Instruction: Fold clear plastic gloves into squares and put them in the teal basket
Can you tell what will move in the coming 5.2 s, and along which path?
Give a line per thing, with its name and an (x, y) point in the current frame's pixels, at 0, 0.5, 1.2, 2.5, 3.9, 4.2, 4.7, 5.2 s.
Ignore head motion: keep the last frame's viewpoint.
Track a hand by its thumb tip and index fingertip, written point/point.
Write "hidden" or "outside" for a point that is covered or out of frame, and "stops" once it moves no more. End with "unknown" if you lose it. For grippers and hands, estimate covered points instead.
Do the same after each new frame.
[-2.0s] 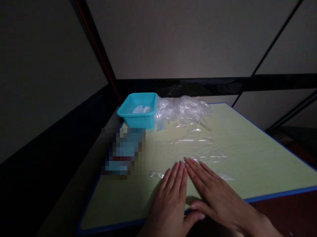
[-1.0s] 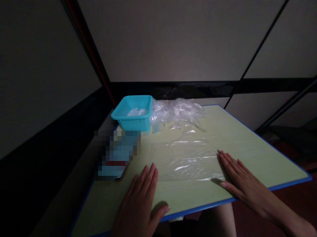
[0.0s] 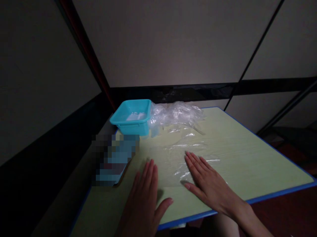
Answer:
left hand: (169, 196)/(161, 167) (194, 188)/(181, 160) (178, 194)/(169, 168) (176, 194)/(168, 168) (184, 178)/(177, 152) (165, 171)/(161, 152) (156, 151)/(161, 148) (163, 152)/(171, 146)
right hand: (186, 185)/(184, 158) (190, 180)/(183, 159) (191, 186)/(186, 162) (203, 163)/(199, 146) (189, 152)/(181, 139) (189, 152)/(182, 139) (188, 137)/(189, 138) (188, 133)/(191, 132)

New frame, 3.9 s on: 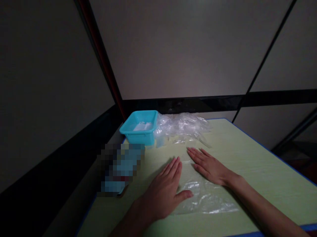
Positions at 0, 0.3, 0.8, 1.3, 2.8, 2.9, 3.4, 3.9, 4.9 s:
left hand: (188, 194)/(182, 165) (169, 185)/(166, 164) (161, 162)/(165, 159) (168, 164)/(175, 158) (172, 166)/(180, 164) (171, 163)/(177, 163) (175, 162)/(179, 161) (170, 158)/(172, 159) (187, 175)/(193, 165)
right hand: (194, 166)/(186, 151) (194, 166)/(187, 151) (193, 149)/(194, 150) (193, 145)/(196, 145) (197, 166)/(195, 168) (197, 167)/(197, 169) (193, 162)/(191, 159) (192, 160)/(191, 158) (200, 171)/(204, 172)

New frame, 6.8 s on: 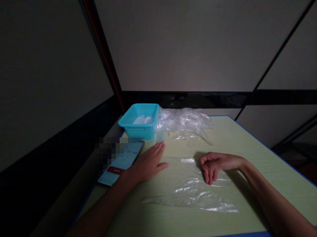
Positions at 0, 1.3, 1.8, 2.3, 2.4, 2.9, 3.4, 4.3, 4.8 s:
left hand: (167, 165)/(165, 146) (175, 181)/(176, 155) (170, 173)/(171, 150) (177, 183)/(181, 157) (179, 185)/(183, 160) (177, 182)/(181, 159) (176, 180)/(178, 156) (174, 176)/(174, 152) (175, 174)/(176, 149)
right hand: (202, 170)/(207, 170) (202, 170)/(206, 171) (204, 170)/(207, 171) (206, 172)/(209, 170) (206, 172)/(209, 170) (207, 172)/(209, 171) (207, 172)/(210, 170) (204, 168)/(202, 166) (204, 158)/(204, 159)

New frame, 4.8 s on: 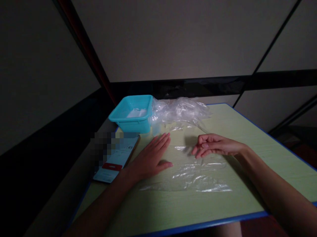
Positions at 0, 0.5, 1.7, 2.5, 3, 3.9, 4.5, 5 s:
clear plastic glove: (186, 169) (186, 169) (186, 169) (186, 169) (187, 170) (186, 170) (188, 174) (189, 183)
left hand: (173, 166)/(173, 140) (179, 176)/(179, 150) (179, 176)/(179, 149) (179, 175)/(179, 149) (179, 171)/(180, 148) (180, 172)/(177, 169) (186, 181)/(182, 179) (197, 201)/(190, 194)
right hand: (201, 148)/(201, 148) (196, 143)/(192, 142) (196, 140)/(193, 141) (202, 138)/(203, 140) (200, 138)/(202, 139) (197, 138)/(199, 143) (193, 143)/(193, 140) (191, 142)/(188, 142)

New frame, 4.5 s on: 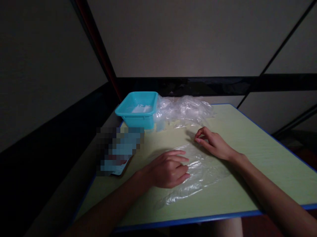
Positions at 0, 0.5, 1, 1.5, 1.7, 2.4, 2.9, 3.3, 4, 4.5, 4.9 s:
clear plastic glove: (191, 170) (191, 179) (191, 184) (194, 191) (194, 190) (193, 183) (189, 180) stops
left hand: (190, 176)/(185, 175) (200, 196)/(192, 189) (204, 206)/(196, 197) (209, 217)/(206, 204) (203, 200)/(205, 192) (168, 147)/(169, 153) (173, 150)/(176, 142) (181, 160)/(184, 145) (190, 177)/(195, 156) (191, 182)/(197, 158) (191, 183)/(196, 158)
right hand: (196, 141)/(196, 138) (195, 140)/(191, 140) (186, 145)/(182, 143) (179, 156)/(173, 155) (186, 148)/(180, 148) (200, 136)/(197, 136) (197, 138)/(192, 135) (200, 136)/(196, 130) (190, 131)/(193, 135) (191, 131)/(193, 134) (190, 138)/(192, 133)

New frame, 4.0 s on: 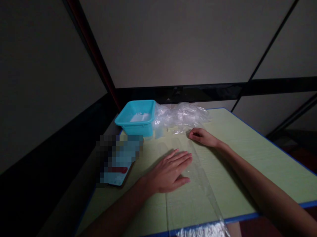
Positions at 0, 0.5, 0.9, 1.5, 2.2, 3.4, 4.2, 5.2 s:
left hand: (191, 183)/(195, 161) (193, 188)/(196, 163) (193, 189)/(196, 164) (193, 189)/(196, 164) (193, 189)/(195, 163) (194, 190)/(195, 162) (194, 191)/(195, 163) (127, 183)/(105, 158)
right hand: (189, 137)/(192, 140) (189, 136)/(192, 139) (188, 144)/(190, 139) (189, 143)/(189, 137) (188, 140)/(190, 137) (190, 140)/(190, 135) stops

